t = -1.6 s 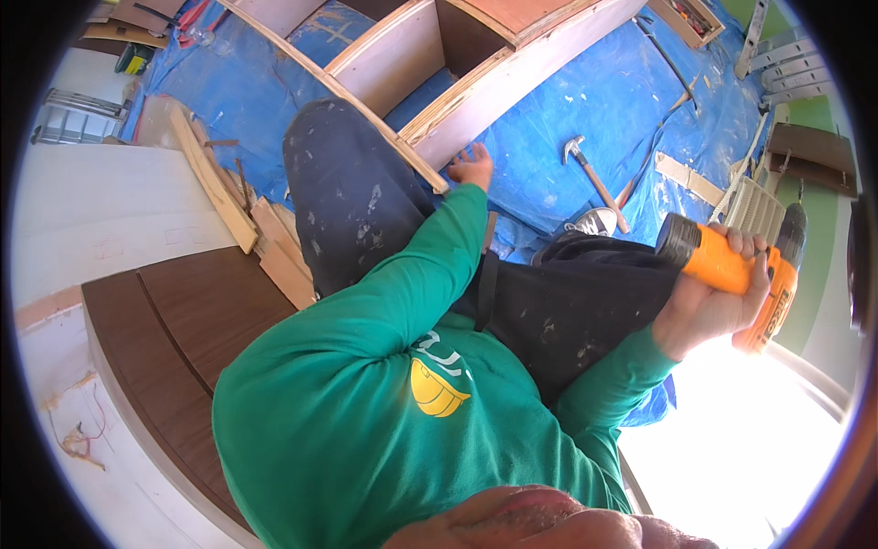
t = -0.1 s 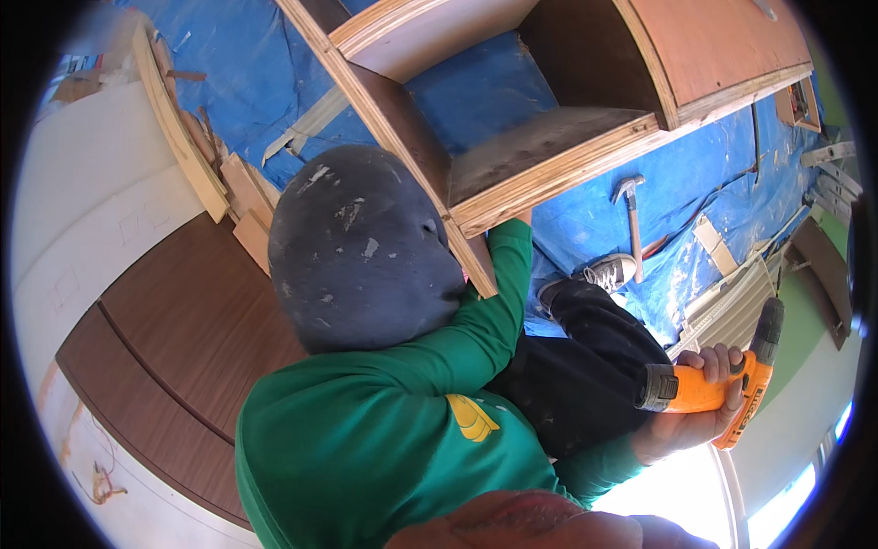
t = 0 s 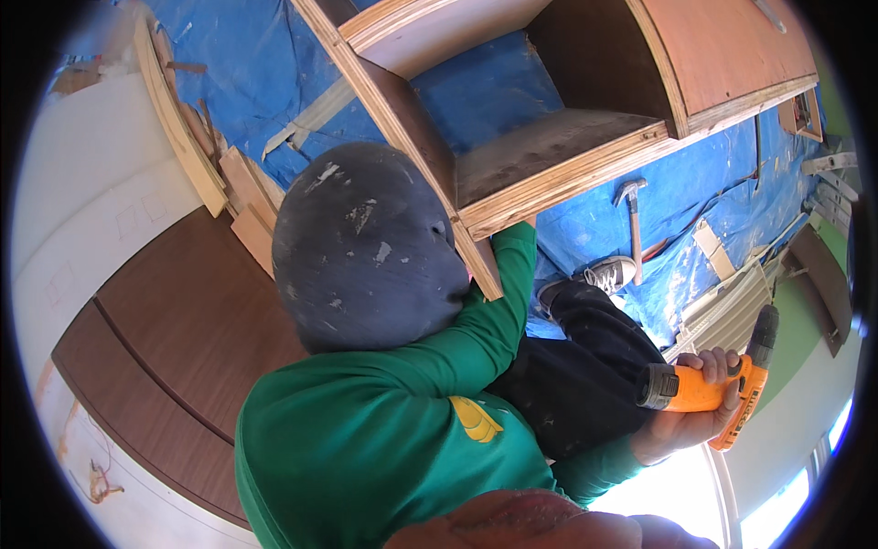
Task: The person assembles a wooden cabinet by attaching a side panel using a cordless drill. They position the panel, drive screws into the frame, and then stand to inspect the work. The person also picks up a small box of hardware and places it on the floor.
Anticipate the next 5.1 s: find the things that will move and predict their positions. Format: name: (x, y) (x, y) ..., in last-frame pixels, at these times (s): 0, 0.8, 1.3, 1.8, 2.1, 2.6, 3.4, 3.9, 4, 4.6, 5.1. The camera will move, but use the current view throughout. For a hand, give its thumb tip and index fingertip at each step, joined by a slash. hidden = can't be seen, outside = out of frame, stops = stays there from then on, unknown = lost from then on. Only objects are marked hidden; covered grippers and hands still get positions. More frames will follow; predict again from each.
orange cordless drill: (727, 386) (699, 431) (699, 453) (702, 446) (698, 450) (700, 439) (696, 453) stops
left hand: (480, 135)/(494, 126) (638, 182)/(651, 194) (577, 237)/(567, 238) (580, 240)/(563, 244) (564, 230)/(556, 230) (566, 226)/(554, 225) (549, 225)/(546, 224) stops
right hand: (734, 380)/(735, 367) (717, 439)/(725, 411) (713, 468)/(723, 451) (712, 464)/(720, 452) (716, 452)/(723, 442) (714, 448)/(723, 434) (710, 460)/(719, 443) stops

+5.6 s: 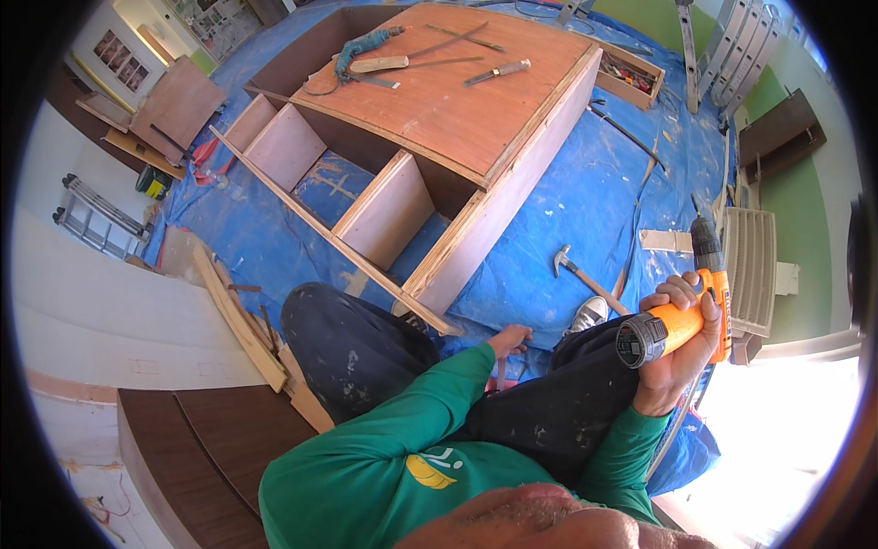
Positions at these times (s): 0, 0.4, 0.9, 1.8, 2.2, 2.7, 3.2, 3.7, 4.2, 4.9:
orange cordless drill: (690, 313) (691, 314) (692, 313) (642, 229) (641, 224) (651, 241) (590, 204) (573, 214) (535, 242) (607, 306)
metal drawer slide rail: (376, 80) (376, 80) (376, 80) (373, 82) (351, 108) (311, 175) (318, 370) hidden hidden hidden
left hand: (531, 329)/(531, 332) (531, 328)/(531, 332) (553, 169)/(553, 166) (397, 83)/(358, 83) (368, 98)/(357, 98) (282, 215)/(284, 209) (346, 398)/(341, 389) (264, 29)/(274, 22) (247, 357)/(260, 333) (234, 294)/(251, 273)
right hand: (709, 299)/(700, 283) (710, 300)/(702, 282) (711, 296)/(701, 278) (639, 221)/(631, 216) (640, 218)/(632, 214) (651, 230)/(639, 217) (579, 191)/(574, 186) (554, 212)/(555, 208) (514, 253)/(512, 241) (579, 315)/(574, 288)

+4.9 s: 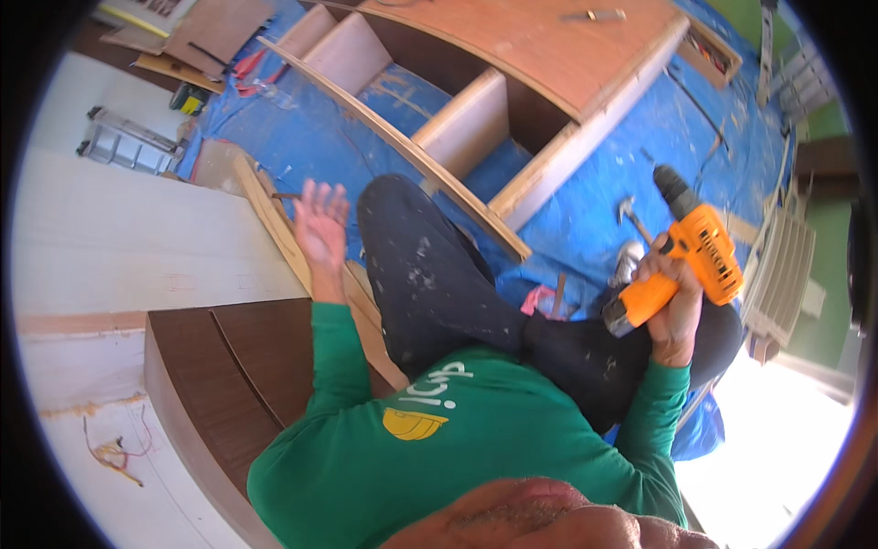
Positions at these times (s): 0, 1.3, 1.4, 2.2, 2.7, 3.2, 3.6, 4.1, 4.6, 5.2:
orange cordless drill: (689, 261) (762, 335) (762, 335) (775, 313) (783, 248) (783, 263) (754, 240) (727, 213) (759, 302) (772, 384)
left hand: (293, 203)/(313, 181) (544, 170)/(544, 146) (544, 170)/(541, 139) (346, 138)/(339, 115) (431, 314)/(403, 306) (334, 239)/(323, 241) (395, 238)/(421, 228) (247, 263)/(288, 237) (360, 362)/(436, 346) (595, 232)/(595, 161)
right hand: (665, 263)/(662, 237) (779, 334)/(777, 320) (779, 334)/(777, 320) (775, 281)/(776, 269) (766, 209)/(768, 199) (775, 242)/(779, 228) (757, 227)/(756, 208) (733, 197)/(725, 177) (762, 292)/(763, 267) (767, 371)/(777, 347)

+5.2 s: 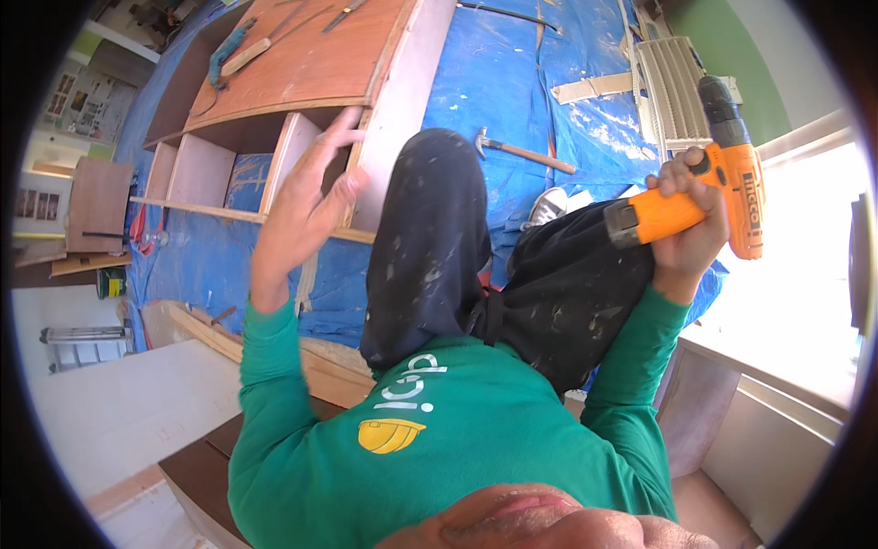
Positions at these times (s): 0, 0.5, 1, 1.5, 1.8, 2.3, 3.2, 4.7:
orange cordless drill: (711, 189) (619, 75) (619, 67) (781, 92) (749, 32) outside outside outside
left hand: (371, 188)/(344, 133) (356, 247)/(331, 221) (367, 238)/(350, 208) (336, 215)/(351, 225) (384, 248)/(397, 262) outside outside outside
right hand: (692, 180)/(687, 149) (613, 111)/(615, 106) (593, 104)/(598, 100) (771, 142)/(773, 138) (751, 81)/(751, 73) outside outside outside

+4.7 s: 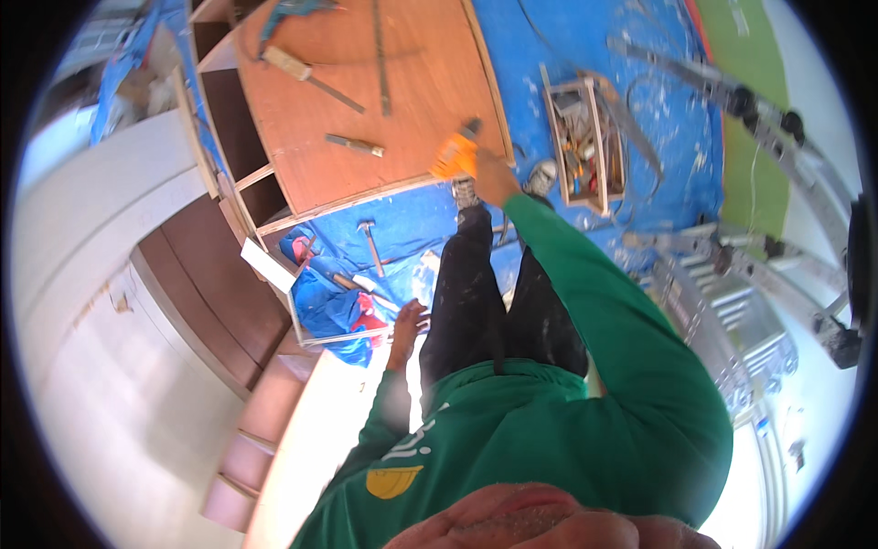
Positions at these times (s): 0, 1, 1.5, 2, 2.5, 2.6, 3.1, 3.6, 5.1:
orange cordless drill: (458, 155) (450, 156) (450, 156) (450, 156) (450, 156) (450, 156) (443, 152) (473, 236) (546, 337)
small screwdriver bit: hidden hidden hidden hidden (484, 135) (463, 164) (401, 221) (367, 190) (341, 224)
left hand: (415, 305)/(416, 300) (456, 129)/(447, 120) (513, 52)/(513, 35) (514, 45)/(509, 29) (488, 143)/(492, 150) (461, 166)/(468, 169) (392, 214)/(396, 210) (351, 188)/(363, 178) (314, 198)/(362, 189)
right hand: (479, 176)/(479, 158) (553, 182)/(558, 169) (488, 28)/(488, 17) (522, 44)/(522, 43) (494, 146)/(494, 147) (469, 170)/(469, 169) (450, 170)/(467, 143) (465, 256)/(453, 225) (496, 327)/(499, 278)

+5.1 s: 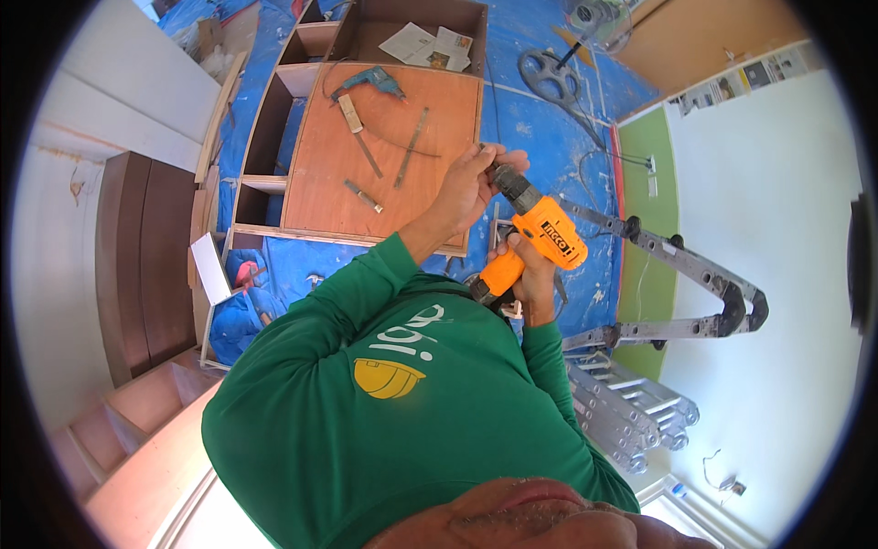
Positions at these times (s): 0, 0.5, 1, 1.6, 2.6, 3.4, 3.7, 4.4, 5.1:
orange cordless drill: (539, 233) (551, 249) (546, 250) (527, 262) (497, 269) (466, 264) (423, 248) (436, 216) (436, 216)
small screwdriver bit: (484, 162) (511, 161) hidden hidden (497, 179) (428, 197) (412, 201) hidden hidden
left hand: (488, 147)/(504, 153) (512, 151)/(538, 169) (515, 159)/(536, 172) (523, 167)/(529, 186) (526, 200)/(518, 207) (462, 196)/(460, 201) (391, 236)/(376, 244) (364, 356)/(357, 351) (702, 309)/(702, 307)
right hand: (513, 237)/(514, 221) (520, 246)/(524, 233) (518, 249)/(523, 240) (497, 260)/(507, 250) (499, 259)/(510, 256) (459, 258)/(465, 243) (433, 253)/(436, 236) (446, 234)/(448, 219) (531, 392)/(530, 390)

